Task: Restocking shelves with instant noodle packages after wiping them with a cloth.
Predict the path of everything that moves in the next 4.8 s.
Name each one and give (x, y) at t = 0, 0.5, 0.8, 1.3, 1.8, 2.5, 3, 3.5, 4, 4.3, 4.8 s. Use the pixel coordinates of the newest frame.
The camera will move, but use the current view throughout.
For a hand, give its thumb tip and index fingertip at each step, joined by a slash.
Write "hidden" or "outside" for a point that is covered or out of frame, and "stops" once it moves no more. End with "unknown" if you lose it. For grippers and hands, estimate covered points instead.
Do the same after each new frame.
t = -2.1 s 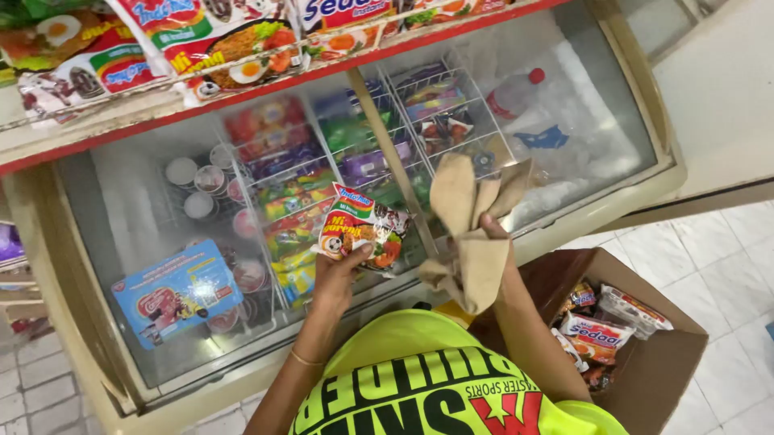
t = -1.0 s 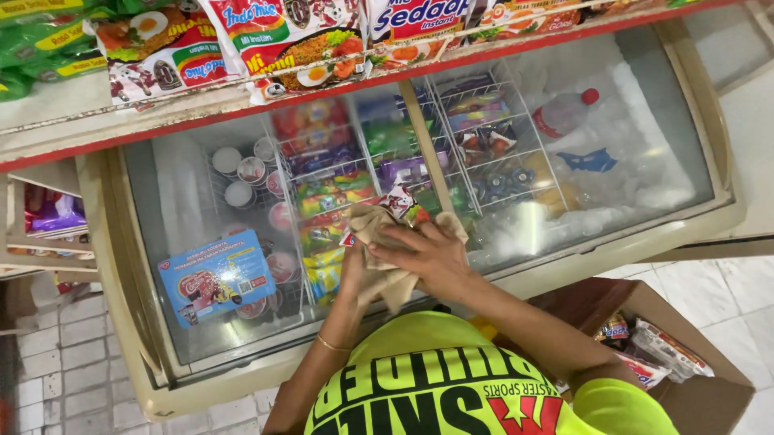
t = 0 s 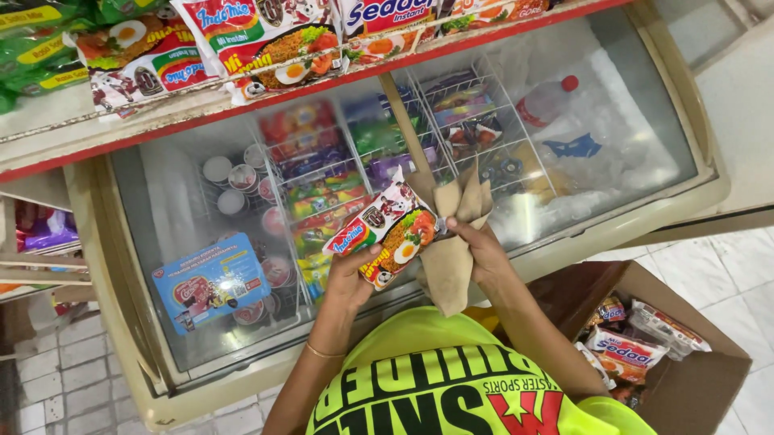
beige cloth: (451, 236) (446, 217) (476, 176) (365, 284) (391, 227) (255, 206) (229, 196) (304, 228) (433, 252) (488, 273) (641, 349)
Indomie Mi Goreng noodle packet: (385, 234) (383, 210) (372, 187) (313, 191) (245, 234) (137, 55) (160, 72) (141, 67) (142, 96) stops
left hand: (382, 252)/(370, 226) (343, 213)/(371, 205) (340, 194)/(362, 179) (276, 201)/(296, 190) (247, 261)/(214, 251) (117, 81)/(90, 54) (145, 99)/(114, 73) (90, 56)/outside (74, 103)/(65, 98) (313, 207)/(322, 225) (399, 256)/(402, 273)
right hand: (452, 225)/(459, 214) (444, 208)/(443, 206) (464, 176)/(481, 156) (362, 292)/(345, 254) (388, 230)/(388, 210) (253, 210)/(219, 155) (236, 195)/(190, 120) (302, 231)/(286, 194) (433, 257)/(433, 248) (496, 266)/(496, 269) (627, 349)/(647, 327)

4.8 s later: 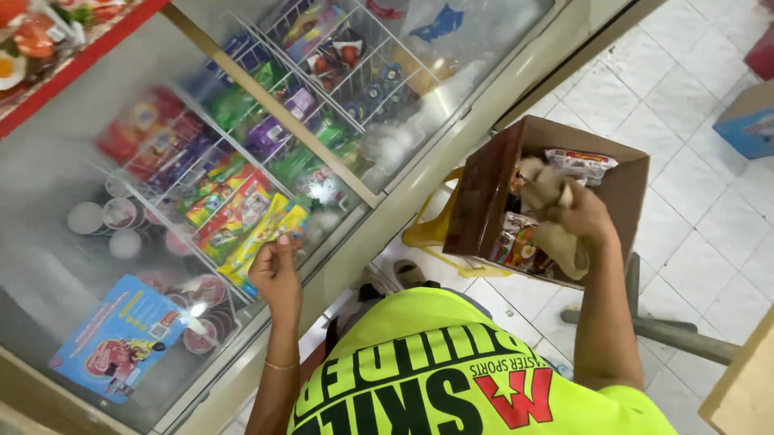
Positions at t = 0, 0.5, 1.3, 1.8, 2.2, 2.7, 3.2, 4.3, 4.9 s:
beige cloth: (553, 211) (531, 229) (505, 251) (546, 253) (613, 212) (378, 268) (263, 178) (270, 162) (197, 188)
Indomie Mi Goreng noodle packet: (520, 244) hidden hidden hidden (555, 186) (323, 338) (199, 297) (160, 225) (168, 237)
left hand: (284, 238)/(296, 253) (344, 246)/(356, 257) (379, 269)/(389, 276) (386, 282)/(397, 290) (414, 283)/(412, 278) (357, 343)/(327, 321) (183, 327)/(199, 311) (176, 264)/(175, 247) (184, 267)/(179, 250)
right hand: (542, 218)/(553, 189) (506, 249)/(500, 220) (509, 260)/(506, 221) (557, 227)/(545, 227) (608, 212)/(612, 185) (373, 263)/(362, 229) (262, 168)/(265, 151) (276, 165)/(257, 132) (200, 179)/(168, 163)

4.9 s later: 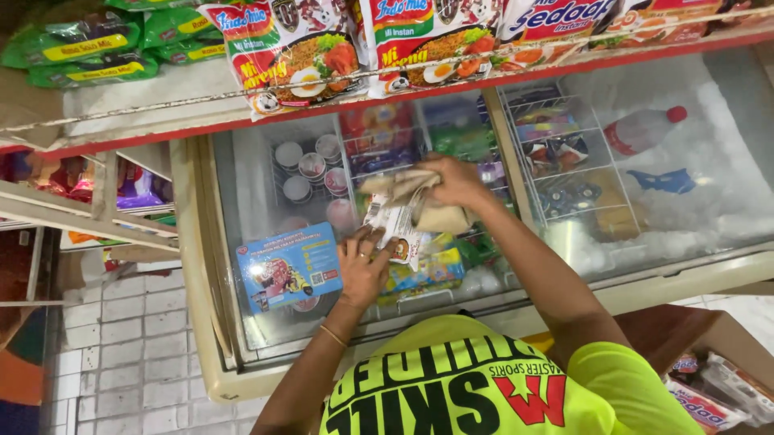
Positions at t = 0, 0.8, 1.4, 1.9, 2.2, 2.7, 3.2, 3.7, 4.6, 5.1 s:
beige cloth: (420, 199) (439, 236) (474, 273) (342, 225) (226, 160) (241, 179) (269, 252) (225, 215) (374, 293) (535, 308)
Indomie Mi Goreng noodle packet: (397, 226) (394, 235) (385, 240) (196, 143) (77, 67) (134, 73) (173, 78) stops
left hand: (389, 252)/(399, 240) (370, 227)/(388, 238) (338, 245)/(354, 248) (214, 232)/(105, 197) (86, 151)/outside (128, 118)/(102, 83) (132, 173)/(123, 160) (174, 137)/(127, 128) (247, 217)/(251, 220) (497, 320)/(497, 321)
right hand: (427, 195)/(414, 172) (439, 244)/(445, 207) (457, 279)/(449, 250) (344, 241)/(313, 180) (219, 168)/(183, 116) (242, 191)/(198, 119) (300, 248)/(235, 209) (250, 208)/(206, 128) (366, 295)/(348, 269) (531, 311)/(536, 293)

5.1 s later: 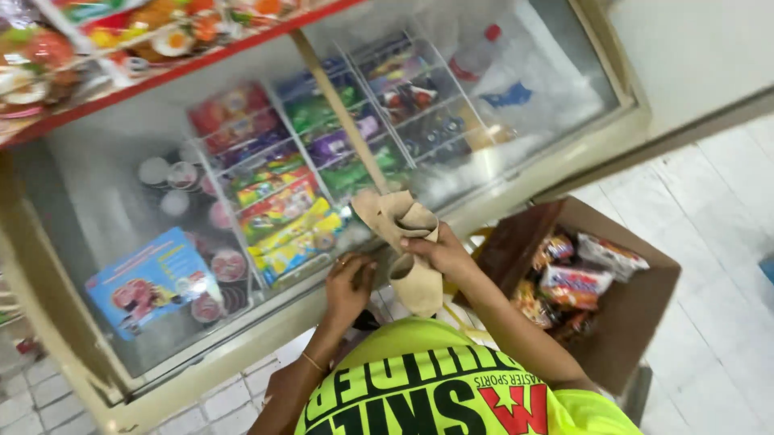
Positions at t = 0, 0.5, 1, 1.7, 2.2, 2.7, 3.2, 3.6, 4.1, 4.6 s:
beige cloth: (405, 242) (611, 253) (585, 283) (548, 324) (335, 298) (325, 201) (334, 156) (310, 177) (320, 202) (254, 231)
white Mie Sedaap noodle packet: (574, 286) (574, 286) (616, 260) (536, 278) (330, 254) (236, 236) (301, 209) (296, 231) (277, 234) (258, 226)
left hand: (374, 264)/(374, 265) (568, 314)/(559, 309) (555, 299)/(542, 296) (513, 327)/(503, 297) (311, 282)/(321, 277) (256, 266)/(202, 250) (266, 239)/(206, 189) (251, 244)/(268, 234) (248, 255)/(245, 246) (236, 245)/(230, 236)
right hand: (400, 246)/(404, 228) (599, 257)/(612, 244) (586, 286)/(593, 258) (541, 329)/(522, 293) (350, 301)/(320, 287) (321, 185)/(314, 198) (344, 181)/(339, 190) (309, 218)/(309, 172) (310, 217)/(303, 184) (267, 243)/(243, 223)

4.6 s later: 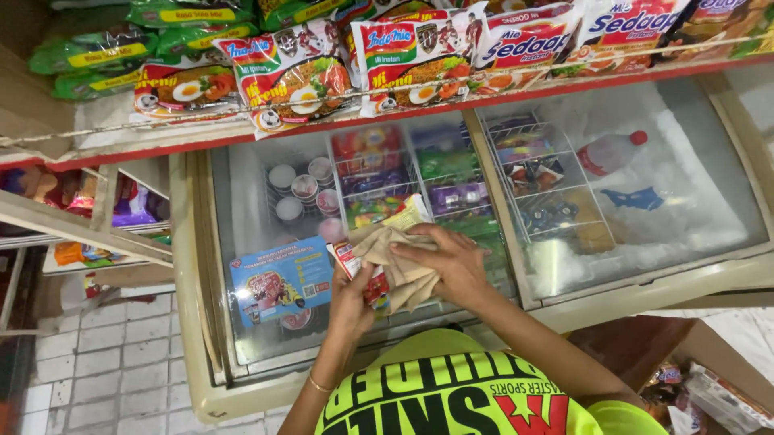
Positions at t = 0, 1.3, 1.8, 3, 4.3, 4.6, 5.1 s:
beige cloth: (399, 260) (480, 221) (453, 280) (381, 275) (310, 177) (237, 135) (230, 124)
white Mie Sedaap noodle packet: (381, 251) (432, 237) (388, 241) (397, 257) (137, 136) (126, 111) (129, 100)
left hand: (365, 264)/(359, 253) (396, 272)/(398, 278) (348, 262)/(342, 248) (358, 267)/(360, 266) (116, 169)/(51, 117) (95, 128)/(77, 100) (93, 109)/(77, 90)
right hand: (405, 274)/(394, 249) (465, 227)/(451, 225) (447, 274)/(447, 254) (398, 288)/(381, 265) (295, 190)/(263, 129) (225, 138)/(233, 95) (223, 127)/(213, 91)

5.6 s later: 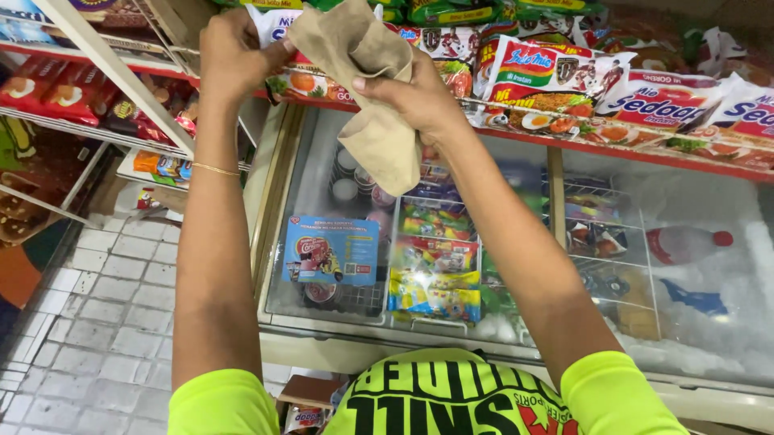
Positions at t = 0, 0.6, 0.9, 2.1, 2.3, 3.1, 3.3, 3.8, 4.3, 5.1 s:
beige cloth: (366, 87) (322, 187) (310, 159) (316, 153) (318, 153) (323, 156) (326, 149) (363, 184) (384, 184) (385, 168)
Indomie Mi Goreng noodle packet: (445, 60) (445, 60) (445, 60) (445, 60) (445, 60) (445, 60) (445, 60) (445, 60) (428, 88) (424, 66)
white Mie Sedaap noodle packet: (308, 58) (320, 71) (309, 49) (305, 52) (304, 49) (305, 51) (310, 43) (300, 48) stops
left hand: (288, 47)/(261, 50) (275, 58)/(264, 54) (260, 42)/(254, 30) (256, 52)/(240, 12) (270, 85)/(253, 77) (282, 86)/(269, 78) (280, 75)/(269, 67) (317, 71)/(317, 60) (408, 90)/(398, 60) (418, 63)/(422, 24)
right hand: (362, 88)/(365, 54) (352, 195)/(323, 129) (328, 171)/(326, 81) (344, 169)/(340, 88) (337, 170)/(336, 87) (332, 162)/(339, 89) (338, 158)/(345, 82) (388, 202)/(381, 136) (400, 200)/(406, 132) (394, 180)/(417, 113)

